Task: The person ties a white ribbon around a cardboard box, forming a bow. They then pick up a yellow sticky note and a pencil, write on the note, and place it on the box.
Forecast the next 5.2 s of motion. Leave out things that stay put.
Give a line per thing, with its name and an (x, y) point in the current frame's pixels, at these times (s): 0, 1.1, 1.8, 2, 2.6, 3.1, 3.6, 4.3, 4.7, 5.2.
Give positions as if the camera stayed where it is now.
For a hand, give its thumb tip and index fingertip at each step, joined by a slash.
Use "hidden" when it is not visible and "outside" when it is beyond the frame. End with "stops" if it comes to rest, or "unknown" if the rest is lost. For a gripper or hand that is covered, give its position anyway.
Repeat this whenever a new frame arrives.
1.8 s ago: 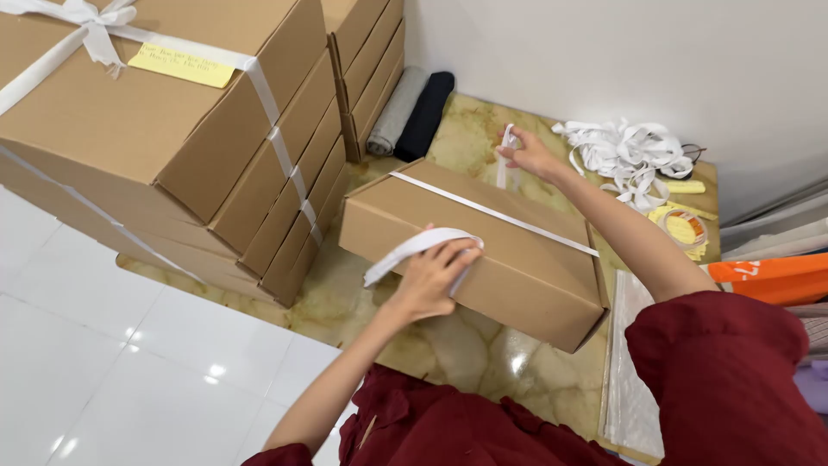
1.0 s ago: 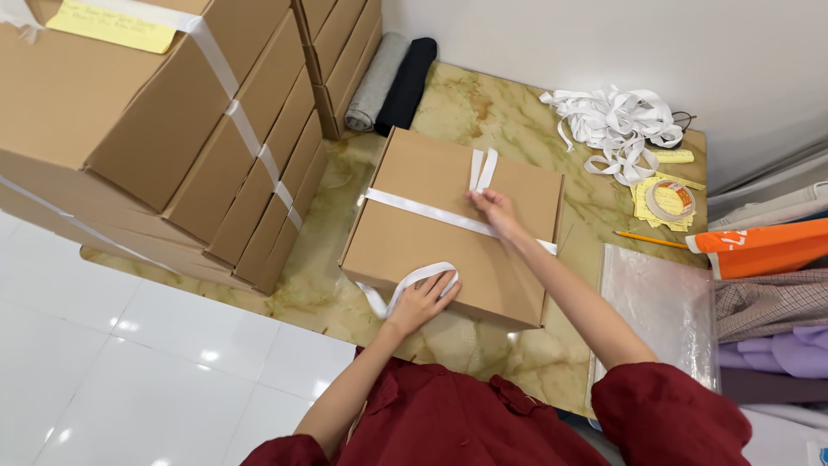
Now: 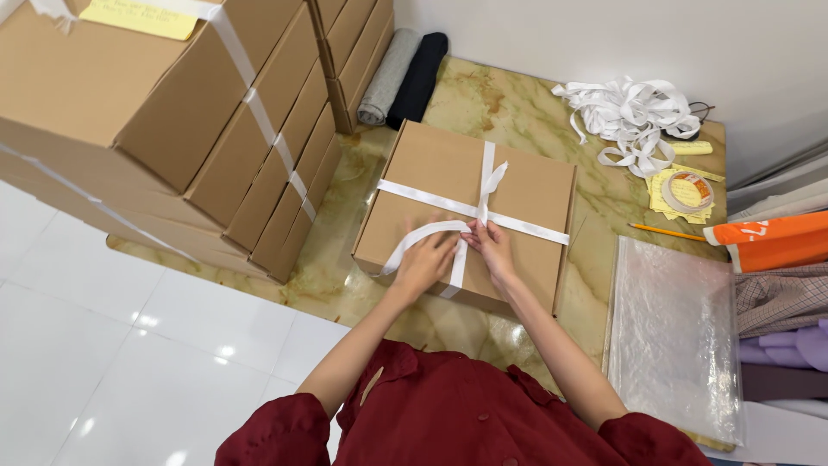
white ribbon: (479, 217) (470, 217) (468, 220) (469, 219) (474, 212) (464, 207) (470, 204) (462, 208) stops
left hand: (462, 248)/(468, 231) (371, 216)/(360, 213) (448, 250)/(444, 234) (456, 246)/(456, 244) (467, 197)/(462, 196) (479, 191)/(473, 189) (482, 195)/(478, 189) (456, 174)/(463, 188) (462, 194)/(464, 186) (473, 186)/(472, 178)
right hand: (479, 220)/(467, 224) (471, 226)/(460, 223) (476, 223)/(461, 223) (480, 220)/(465, 220) (486, 213)/(471, 211) (437, 260)/(432, 255) (483, 181)/(481, 188) (459, 199)/(461, 205) (461, 203)/(463, 210) (467, 205)/(466, 212)

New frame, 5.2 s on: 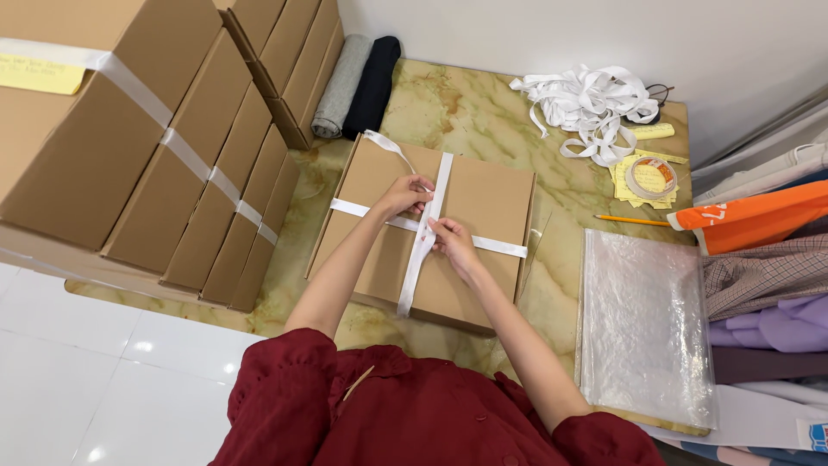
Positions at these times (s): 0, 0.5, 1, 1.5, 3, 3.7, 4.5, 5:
white ribbon: (427, 227) (428, 226) (429, 226) (430, 227) (436, 242) (436, 241) (422, 238) (428, 237)
left hand: (435, 196)/(434, 187) (426, 133)/(422, 116) (430, 213)/(431, 214) (425, 214)/(426, 212) (431, 230)/(423, 223) (439, 226)/(443, 230) (438, 221)/(440, 226) (438, 220)/(439, 221)
right hand: (426, 220)/(427, 227) (428, 219)/(428, 226) (428, 216)/(428, 222) (432, 220)/(427, 222) (433, 236)/(438, 246) (435, 241)/(434, 251) (423, 247)/(422, 257) (440, 217)/(420, 234)

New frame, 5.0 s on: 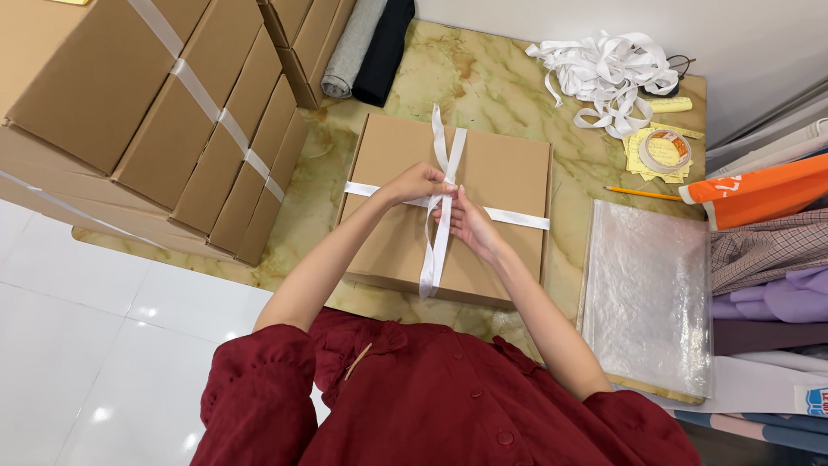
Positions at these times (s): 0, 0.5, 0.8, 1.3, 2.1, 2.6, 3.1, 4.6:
left hand: (456, 188)/(456, 190) (458, 188)/(457, 192) (455, 183)/(453, 190) (458, 188)/(458, 189) (452, 201)/(443, 193) (453, 199)/(446, 192) (437, 190)/(434, 188) (433, 203)/(433, 199)
right hand: (459, 184)/(437, 203) (463, 185)/(429, 201) (439, 195)/(426, 206) (498, 211)/(508, 214) (486, 196)/(484, 189) (459, 204)/(464, 201) (467, 207)/(469, 197) (471, 217)/(451, 212)

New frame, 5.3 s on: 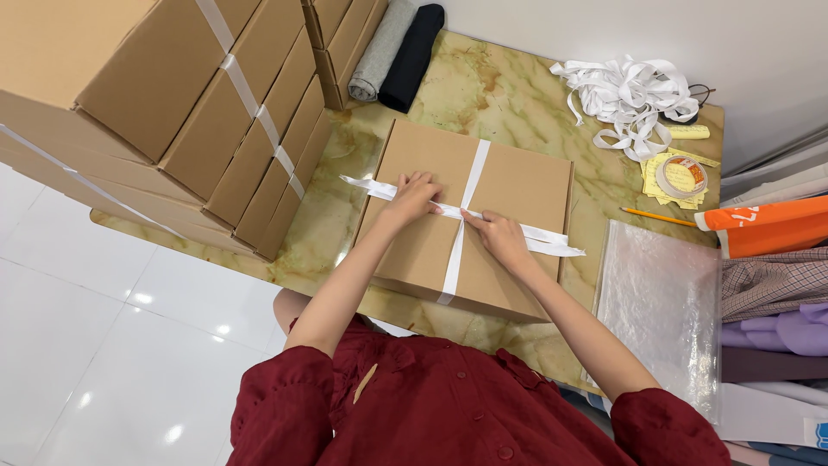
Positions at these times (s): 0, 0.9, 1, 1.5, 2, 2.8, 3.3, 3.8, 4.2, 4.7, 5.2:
left hand: (441, 213)/(436, 203) (433, 206)/(425, 208) (433, 206)/(425, 208) (451, 216)/(456, 222) (446, 212)/(440, 217) (437, 209)/(440, 214) (448, 190)/(448, 194) (457, 189)/(455, 188) (458, 195)/(455, 191) (474, 193)/(478, 192) (463, 203)/(472, 202)
right hand: (481, 223)/(462, 216) (481, 224)/(460, 221) (479, 222)/(460, 221) (474, 221)/(461, 227) (476, 221)/(459, 222) (479, 226)/(472, 234) (479, 223)/(463, 226) (480, 227)/(459, 224) (480, 229)/(466, 232) (481, 216)/(466, 213) (483, 228)/(468, 227)

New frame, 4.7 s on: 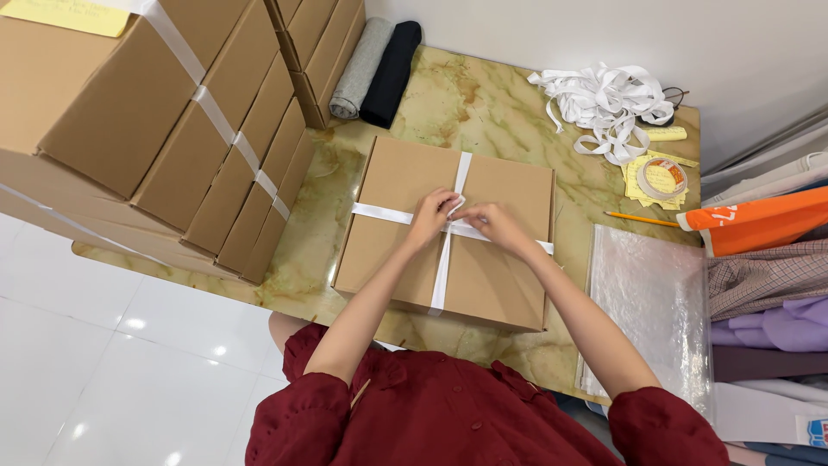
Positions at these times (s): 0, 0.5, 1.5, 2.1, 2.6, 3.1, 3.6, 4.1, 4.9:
left hand: (460, 199)/(463, 198) (450, 209)/(458, 208) (450, 204)/(456, 196) (450, 204)/(457, 197) (446, 205)/(450, 197) (444, 205)/(449, 195) (443, 209)/(446, 197) (443, 205)/(440, 197) (441, 206)/(439, 202)
right hand: (467, 222)/(452, 219) (470, 233)/(455, 233) (466, 228)/(456, 233) (460, 225)/(460, 235) (478, 213)/(473, 222) (468, 195)/(461, 197) (453, 194)/(446, 192) (454, 197)/(448, 196) (464, 198)/(466, 216)

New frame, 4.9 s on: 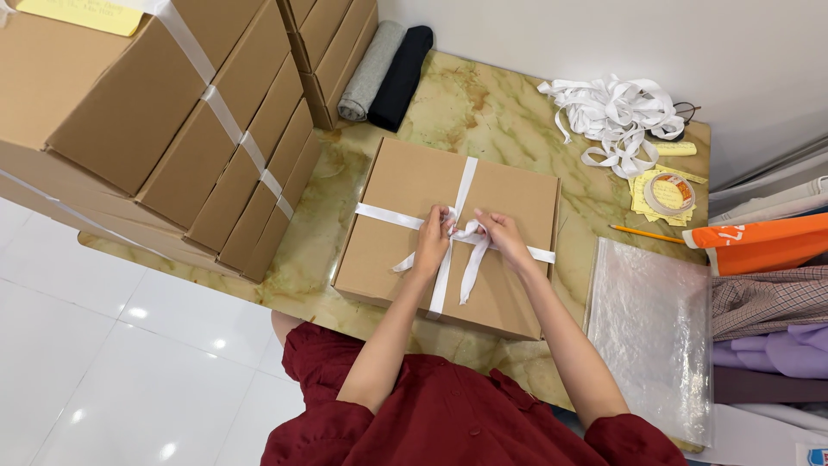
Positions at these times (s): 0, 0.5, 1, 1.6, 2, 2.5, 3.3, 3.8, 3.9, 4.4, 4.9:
left hand: (450, 218)/(448, 214) (451, 219)/(444, 204) (451, 212)/(456, 211) (459, 211)/(460, 206) (455, 210)/(455, 202) (459, 216)/(458, 193) (462, 212)/(458, 207) (457, 221)/(458, 204) (458, 221)/(460, 205) (458, 223)/(466, 216) (460, 224)/(462, 212)
right hand: (473, 211)/(474, 229) (468, 206)/(465, 212) (468, 198)/(465, 208) (464, 208)/(461, 204) (463, 211)/(460, 202) (455, 216)/(465, 204) (456, 209)/(458, 202) (465, 214)/(460, 210) (466, 220)/(459, 218) (470, 241)/(465, 235) (472, 228)/(467, 224)

